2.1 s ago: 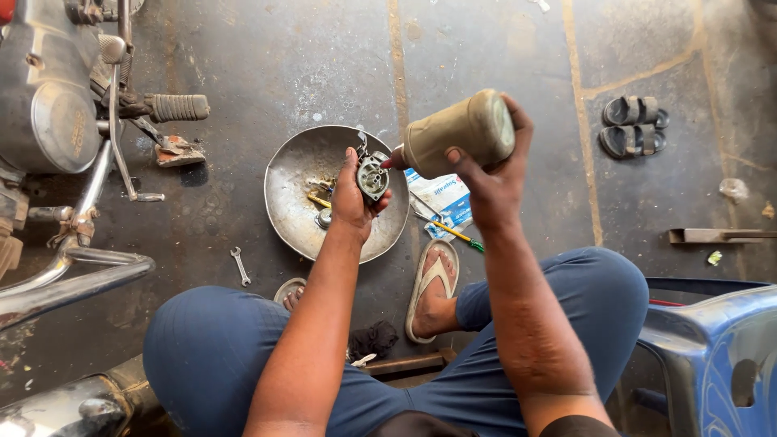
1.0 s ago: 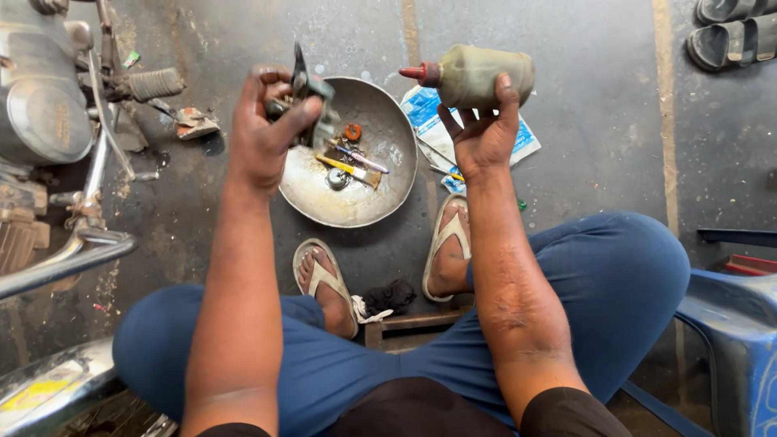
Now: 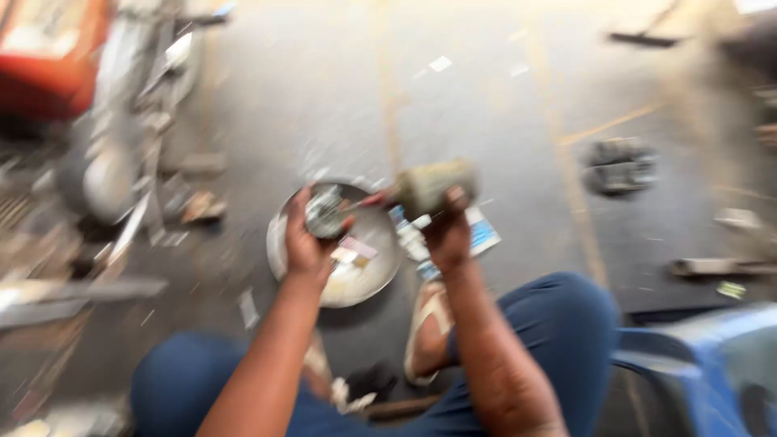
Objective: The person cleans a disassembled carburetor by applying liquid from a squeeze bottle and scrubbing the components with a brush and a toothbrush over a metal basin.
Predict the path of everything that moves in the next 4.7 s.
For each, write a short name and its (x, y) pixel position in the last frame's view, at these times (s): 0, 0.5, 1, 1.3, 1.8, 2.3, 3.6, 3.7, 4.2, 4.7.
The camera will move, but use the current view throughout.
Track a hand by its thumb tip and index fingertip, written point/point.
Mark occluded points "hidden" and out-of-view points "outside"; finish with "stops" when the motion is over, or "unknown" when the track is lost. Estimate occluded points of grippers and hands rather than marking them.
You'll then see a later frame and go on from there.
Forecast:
metal carburetor body: (325, 214) hidden hidden hidden hidden hidden (366, 192) (367, 191) (364, 187) (370, 189)
squeeze bottle with red nozzle: (432, 188) (404, 230) (390, 229) (393, 231) (391, 233) (385, 235) (444, 197) (438, 194) (404, 161) (438, 165)
left hand: (296, 197)/(314, 187) (423, 213)/(428, 213) (440, 231)/(442, 234) (439, 234)/(441, 235) (434, 233)/(437, 234) (408, 206)/(415, 203) (342, 189)/(345, 168) (343, 186)/(345, 167) (341, 177)/(345, 161) (357, 179)/(349, 168)
right hand: (453, 195)/(424, 181) (429, 238)/(408, 232) (416, 227)/(399, 226) (415, 226)/(398, 227) (415, 227)/(399, 229) (408, 233)/(396, 235) (449, 207)/(478, 181) (437, 207)/(483, 174) (389, 187)/(447, 122) (428, 184)/(490, 131)

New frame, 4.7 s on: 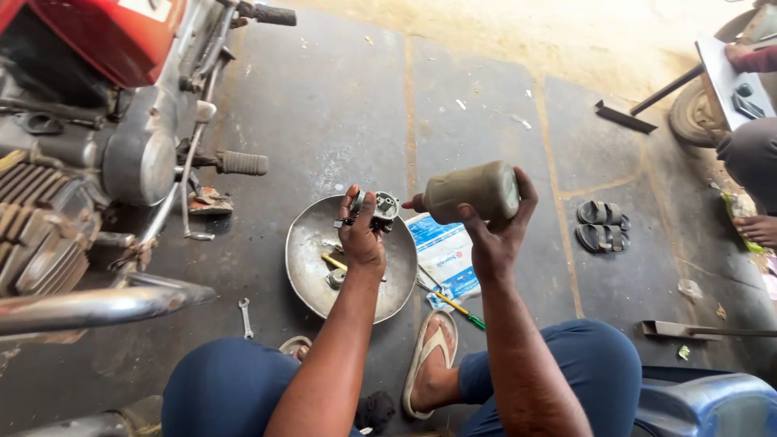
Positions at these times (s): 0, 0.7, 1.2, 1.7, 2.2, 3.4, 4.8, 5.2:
metal carburetor body: (378, 210) (385, 218) (385, 215) (390, 219) (389, 219) (394, 234) (388, 228) (385, 231)
left hand: (370, 197)/(356, 186) (382, 202)/(371, 186) (379, 200)/(369, 187) (378, 201)/(374, 188) (361, 199)/(374, 196) (383, 218)/(386, 218) (373, 203)/(382, 210) (363, 206)/(390, 218)
right hand: (462, 208)/(515, 171) (446, 204)/(497, 157) (454, 200)/(504, 157) (453, 197)/(499, 156) (452, 197)/(498, 156) (473, 200)/(515, 157) (456, 220)/(511, 167) (450, 223)/(505, 171)

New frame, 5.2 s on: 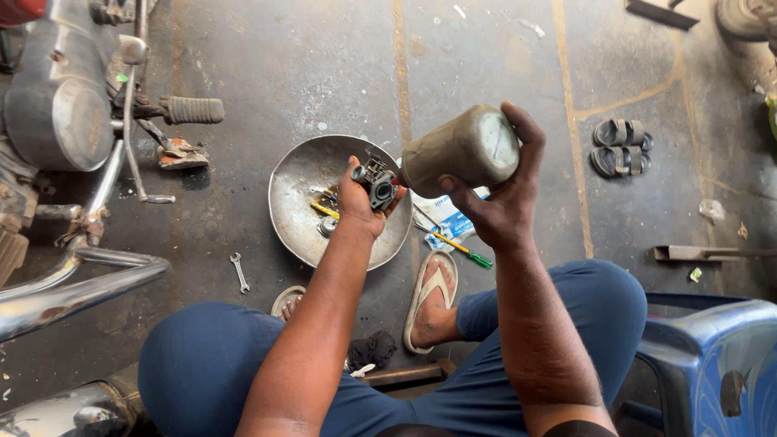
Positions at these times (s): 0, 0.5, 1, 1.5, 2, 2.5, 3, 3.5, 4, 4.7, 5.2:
metal carburetor body: (378, 183) (380, 176) (384, 181) (376, 182) (378, 188) (392, 183) (392, 184) (392, 184) (390, 183) (376, 185) (361, 186)
squeeze bottle with red nozzle: (459, 151) (475, 146) (471, 144) (483, 145) (493, 143) (492, 143) (485, 142) (480, 147) (483, 146) (490, 139) (484, 165)
left hand: (350, 157)/(382, 168) (366, 154)/(364, 157) (375, 159)/(371, 158) (346, 152)/(380, 153) (383, 169)/(380, 158) (410, 202)/(395, 159) (409, 203)/(391, 160) (409, 207)/(406, 178) (404, 208)/(402, 180) (380, 190)/(374, 164) (331, 164)/(362, 160)
right hand: (441, 181)/(511, 110) (453, 176)/(529, 112) (447, 172)/(522, 112) (461, 173)/(535, 107) (472, 167)/(549, 108) (466, 173)/(545, 110) (459, 171)/(537, 110) (454, 178)/(529, 111) (456, 178)/(529, 110) (462, 171)/(535, 108) (509, 171)/(492, 163)

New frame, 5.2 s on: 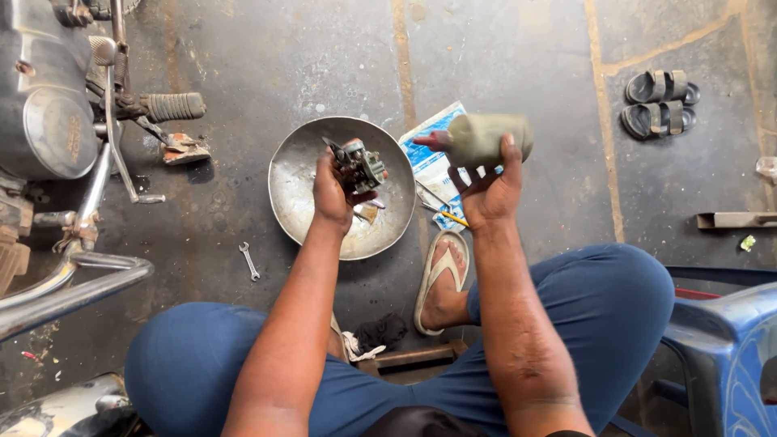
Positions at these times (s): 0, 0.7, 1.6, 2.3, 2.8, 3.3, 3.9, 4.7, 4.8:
metal carburetor body: (358, 168) (339, 133) (318, 171) (386, 142) (417, 126) (428, 139) (428, 129) (429, 139) (430, 139)
squeeze bottle with red nozzle: (486, 140) (734, 196) (470, 259) stops
left hand: (325, 148)/(359, 140) (361, 151)/(337, 117) (328, 176)/(310, 163) (388, 143)/(392, 140) (422, 130)/(413, 123) (421, 146)/(428, 124) (423, 131)/(423, 117) (424, 143)/(427, 125) (425, 145)/(427, 125)
right hand: (514, 143)/(499, 134) outside/(716, 177) (467, 275)/(477, 252) (418, 142)/(410, 147) (419, 179)/(423, 159) (439, 176)/(445, 159) (446, 167)/(451, 153) stops

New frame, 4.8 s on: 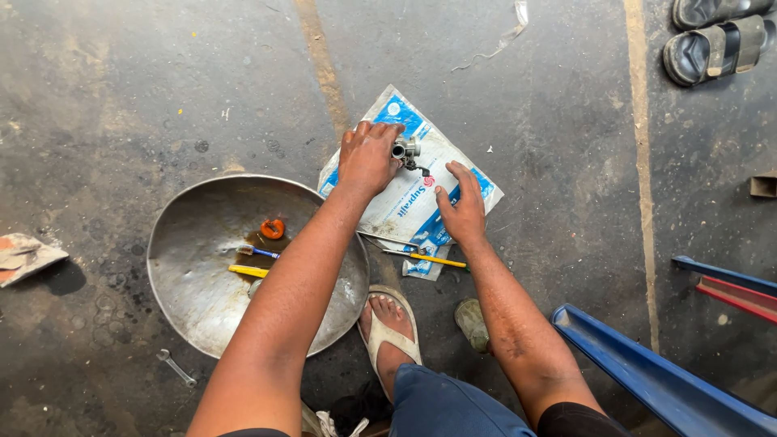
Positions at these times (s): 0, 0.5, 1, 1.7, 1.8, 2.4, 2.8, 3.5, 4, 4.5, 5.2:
metal carburetor body: (407, 152) (406, 160) (388, 152) stops
yellow-handled brush: (249, 271) (249, 271) (249, 271) (254, 258) (263, 259) (304, 220) (296, 238) (280, 249) (289, 247) (294, 251) (280, 261)
small metal carburetor float bowl: (255, 289) (255, 289) (255, 289) (259, 278) (262, 281) (239, 278) (232, 284) (269, 251) stops
left hand: (399, 164)/(401, 126) (392, 172)/(398, 137) (279, 163)/(274, 140) (276, 279)/(251, 261) (279, 283)/(255, 265) (264, 271)/(238, 263) (219, 277)/(228, 258) (247, 232)/(272, 230) (245, 229)/(263, 225) (253, 228)/(263, 224) (253, 233)/(260, 223)
right hand: (440, 191)/(450, 165) (440, 194)/(450, 168) (448, 193)/(451, 178) (299, 265)/(289, 248) (302, 266)/(297, 252) (300, 228)/(305, 217) (296, 241)/(295, 229) (280, 257)/(277, 244) (286, 253)/(289, 241) (284, 251)/(292, 244) (279, 258)/(284, 245)

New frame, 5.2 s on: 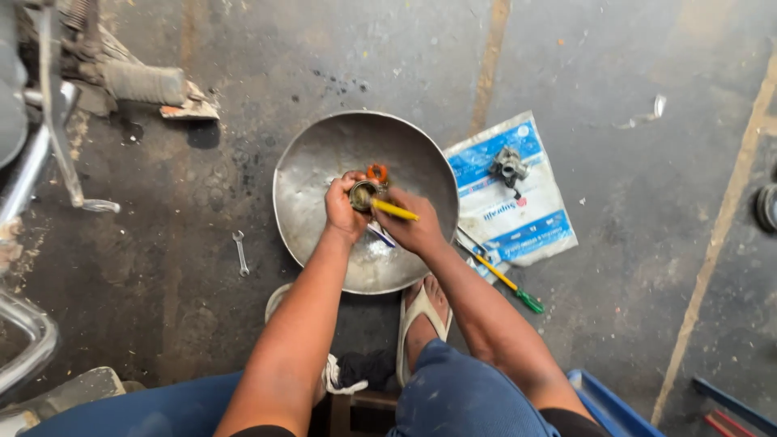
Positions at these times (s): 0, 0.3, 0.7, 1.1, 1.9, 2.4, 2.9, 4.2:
yellow-handled brush: (390, 208) (395, 206) (393, 205) (399, 213) (398, 213) (421, 209) (400, 213) (406, 232)
small metal carburetor float bowl: (363, 195) (365, 195) (374, 192) (376, 198) (380, 196) (356, 191) (378, 194) (390, 197)
left hand: (350, 182)/(361, 177) (352, 184)/(360, 179) (347, 165)/(366, 177) (341, 174)/(370, 181) (355, 172)/(373, 180) (339, 167)/(357, 172) (350, 168)/(374, 176) (338, 172)/(378, 186)
right hand: (376, 209)/(386, 200) (377, 215)/(386, 205) (380, 210)/(389, 202) (385, 215)/(393, 206) (382, 211)/(393, 206) (412, 211)/(421, 209) (386, 212)/(396, 204) (390, 224)/(398, 215)

